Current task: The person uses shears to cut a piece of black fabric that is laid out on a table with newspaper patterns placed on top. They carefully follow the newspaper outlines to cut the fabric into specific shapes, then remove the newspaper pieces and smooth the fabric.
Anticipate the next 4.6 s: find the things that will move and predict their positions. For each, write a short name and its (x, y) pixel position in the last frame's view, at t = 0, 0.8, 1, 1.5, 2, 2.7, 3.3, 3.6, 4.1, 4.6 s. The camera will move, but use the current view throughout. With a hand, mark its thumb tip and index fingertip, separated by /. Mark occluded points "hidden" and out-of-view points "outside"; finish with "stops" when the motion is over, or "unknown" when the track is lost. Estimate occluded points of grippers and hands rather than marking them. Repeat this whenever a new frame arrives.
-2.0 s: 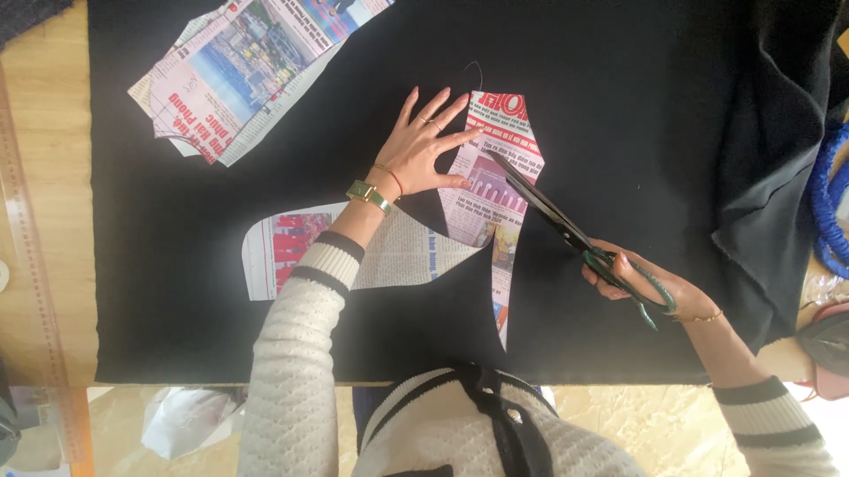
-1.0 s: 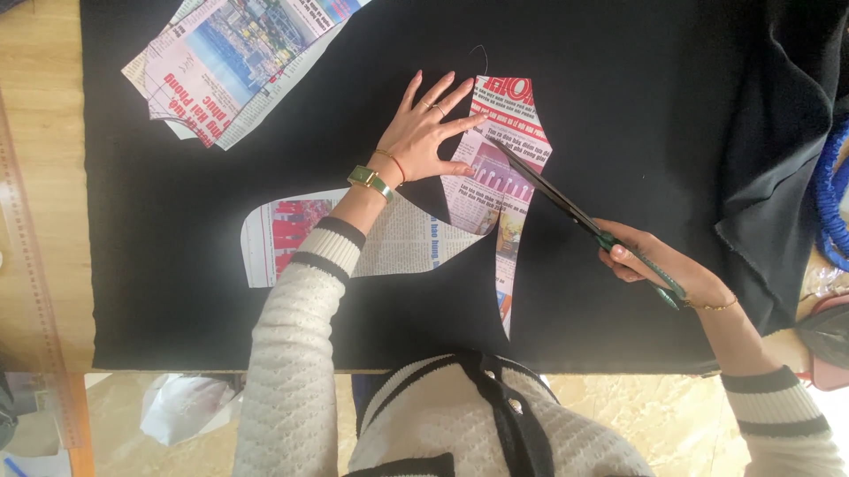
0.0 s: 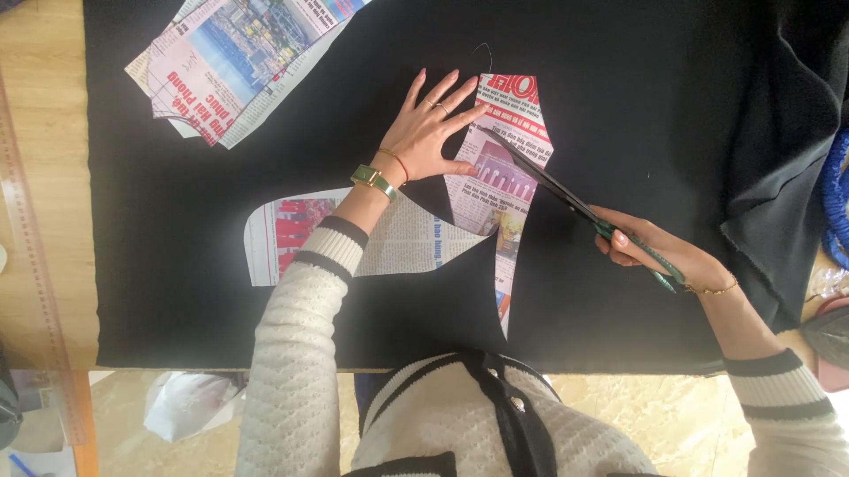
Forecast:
green-handled shears: (588, 215) (583, 208) (580, 207) (580, 206) (577, 205) (573, 204) (568, 211) (608, 201) (655, 179) (645, 190)
long curved newspaper pattern with blue-striped end: (401, 236) (401, 236) (401, 236) (401, 236) (401, 236) (401, 236) (401, 236) (401, 236) (373, 220) (379, 219)
left hand: (479, 170)/(490, 106) (479, 170)/(490, 105) (479, 171)/(489, 103) (479, 170)/(489, 103) (479, 170)/(487, 99) (479, 170)/(486, 99) (478, 167)/(482, 93) (458, 155)/(452, 93) (288, 233)/(251, 202) (280, 232)/(259, 221)
right hand: (611, 236)/(568, 213) (605, 231)/(569, 204) (603, 227)/(566, 200) (601, 226)/(561, 201) (599, 226)/(559, 201) (594, 225)/(557, 200) (588, 236)/(554, 205) (611, 235)/(598, 195) (635, 212)/(678, 180) (541, 232)/(551, 197)

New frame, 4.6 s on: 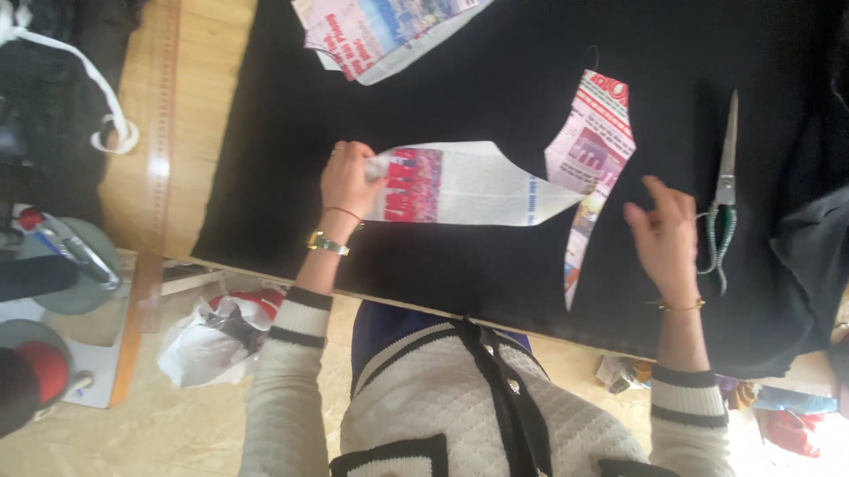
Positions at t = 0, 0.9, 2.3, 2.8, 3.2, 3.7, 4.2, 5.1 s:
long curved newspaper pattern with blue-striped end: (471, 184) (492, 199) (406, 191) (411, 182) (419, 171) (406, 170) (415, 166) (417, 184)
narrow pointed newspaper pattern with red masthead: (605, 176) (605, 176) (605, 176) (598, 181) (588, 230) (519, 192) (530, 196) (525, 211)
left hand: (382, 177)/(370, 162) (328, 176)/(335, 177) (298, 220)/(297, 198) (364, 239)/(362, 199) (368, 225)/(370, 186) (350, 210)/(356, 175) (399, 228)/(402, 188) (407, 242)/(412, 201)
right hand: (631, 209)/(646, 179) (532, 241)/(539, 217) (477, 225)/(489, 202) (561, 246)/(606, 231) (515, 242)/(537, 228) (434, 231)/(447, 209) (502, 213)/(534, 193) (504, 219)/(531, 197)

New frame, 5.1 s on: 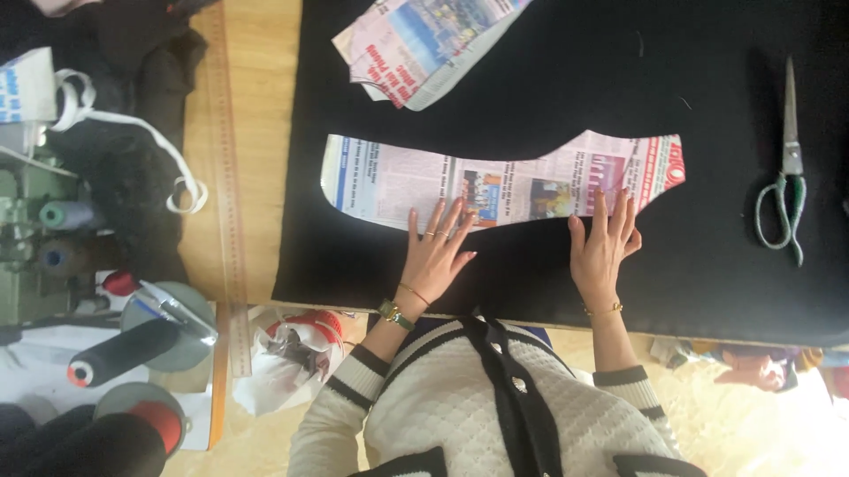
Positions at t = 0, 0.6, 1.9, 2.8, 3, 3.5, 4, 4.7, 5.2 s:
narrow pointed newspaper pattern with red masthead: (593, 207) (586, 209) (584, 212) (584, 212) (584, 212) (581, 208) (582, 206) (640, 188) (640, 188)
newspaper pattern with blue city photo and red headline: (440, 20) (440, 20) (440, 20) (440, 20) (440, 20) (440, 20) (440, 20) (440, 20) outside
left hand: (475, 253)/(477, 213) (405, 231)/(382, 195) (296, 248)/(285, 240) (294, 240)/(282, 234) (310, 221)/(294, 211) (359, 208)/(334, 183) (387, 201)/(369, 165) (430, 147)/(418, 102) (451, 77)/(443, 35)
right hand: (572, 217)/(597, 192) (563, 203)/(589, 172) (531, 201)/(550, 171) (466, 257)/(477, 223) (459, 258)/(467, 225) (436, 260)/(443, 227) (438, 254)/(446, 220) (433, 254)/(437, 221) (445, 249)/(450, 219)

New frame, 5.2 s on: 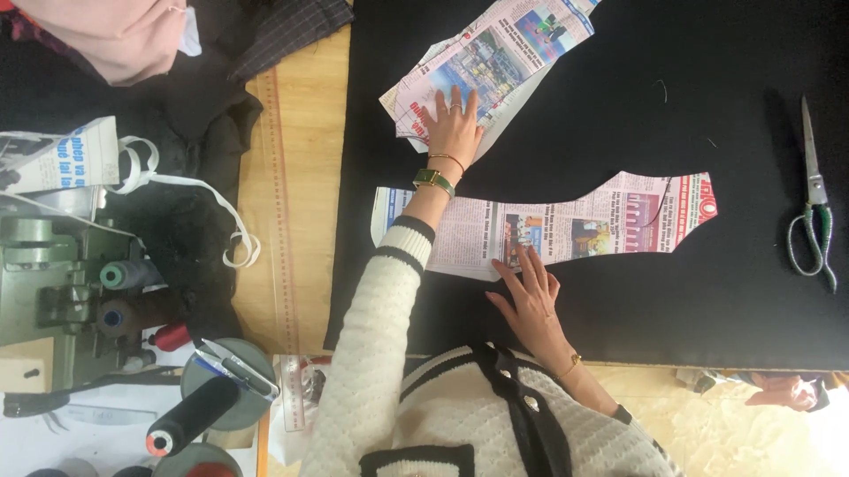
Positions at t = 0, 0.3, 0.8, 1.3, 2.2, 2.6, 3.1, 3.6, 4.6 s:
green-handled shears: (815, 195) (815, 195) (815, 195) (815, 195) (815, 195) (815, 195) (812, 190) (810, 228) (779, 261)
newspaper pattern with blue city photo and red headline: (494, 61) (497, 63) (559, 161) (577, 226) (696, 194) (698, 197) (699, 194) (719, 196) (762, 219)
left hand: (481, 128)/(474, 92) (470, 112)/(476, 94) (501, 187)/(527, 169) (505, 194)/(512, 187) (704, 215)/(699, 169) (719, 219)/(717, 167) (711, 201)/(718, 169) (727, 192)/(740, 167) (767, 219)/(772, 199)
right hand: (491, 294)/(495, 265) (488, 295)/(492, 262) (535, 272)/(554, 235) (648, 273)/(653, 264) (652, 296)/(634, 289) (816, 267)/(844, 250) (803, 242)/(844, 209) (807, 250)/(806, 236) (808, 271)/(758, 257)

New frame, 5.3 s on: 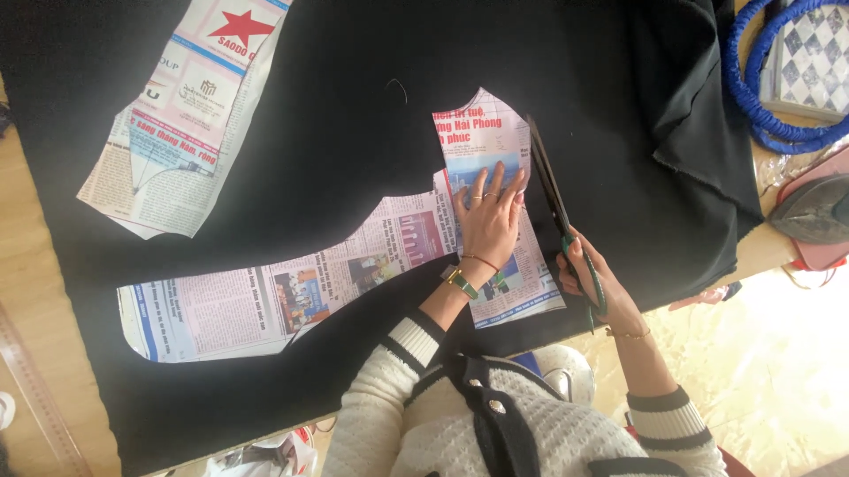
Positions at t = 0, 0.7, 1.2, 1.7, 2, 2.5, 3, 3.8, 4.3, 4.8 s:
green-handled shears: (564, 225) (573, 219) (637, 139) (596, 234) (606, 239) (607, 234) (589, 238) (560, 244) (562, 246) (572, 241)
newspaper pattern with blue city photo and red headline: (491, 209) (493, 208) (493, 208) (507, 217) stops
left hand: (521, 196)/(524, 171) (522, 195)/(526, 170) (527, 203)/(523, 170) (536, 208)/(542, 180) (534, 216)/(542, 190) stops
right hand: (573, 239)/(559, 223) (583, 237)/(570, 222) (650, 182)/(632, 131) (625, 245)/(582, 250) (630, 253)/(587, 251) (624, 247)/(590, 241) (618, 246)/(573, 280) (574, 255)/(539, 270) (568, 261)/(545, 252) (580, 257)/(565, 241)

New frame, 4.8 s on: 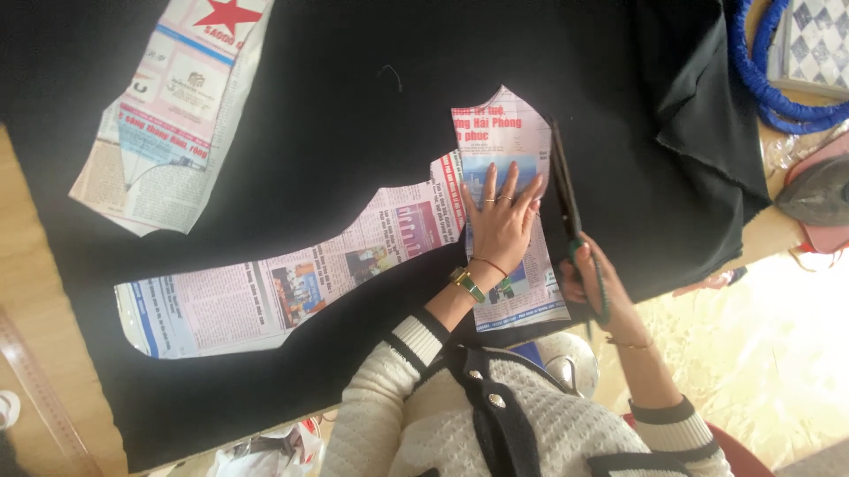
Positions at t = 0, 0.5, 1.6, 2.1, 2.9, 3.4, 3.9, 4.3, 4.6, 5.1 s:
green-handled shears: (572, 229) (611, 198) (439, 327) stops
long curved newspaper pattern with blue-striped end: (292, 290) (292, 290) (300, 321) (297, 327) (296, 297) (290, 279) (304, 300) (306, 302) (307, 304) (298, 307)
narrow pointed newspaper pattern with red masthead: (413, 249) (413, 249) (413, 249) (413, 249) (413, 249) (403, 269) (420, 289) (422, 286) (420, 287) (415, 298)
newspaper pattern with blue city photo and red headline: (507, 209) (503, 204) (479, 203) (494, 199) (541, 84) hidden hidden hidden hidden hidden
left hand: (538, 203)/(545, 175) (553, 267)/(562, 227) (285, 367)/(268, 344) (276, 376)/(257, 345) (283, 341)/(257, 310) (272, 322)/(248, 290) (287, 345)/(263, 313) unknown
right hand: (581, 245)/(566, 229) (619, 196)/(658, 162) (499, 253)/(521, 235) (484, 258)/(536, 235) (553, 90)/(580, 82) (386, 291)/(388, 252) (399, 314)/(408, 274) (400, 311)/(412, 270) (401, 312)/(415, 270) (361, 331)/(364, 290)

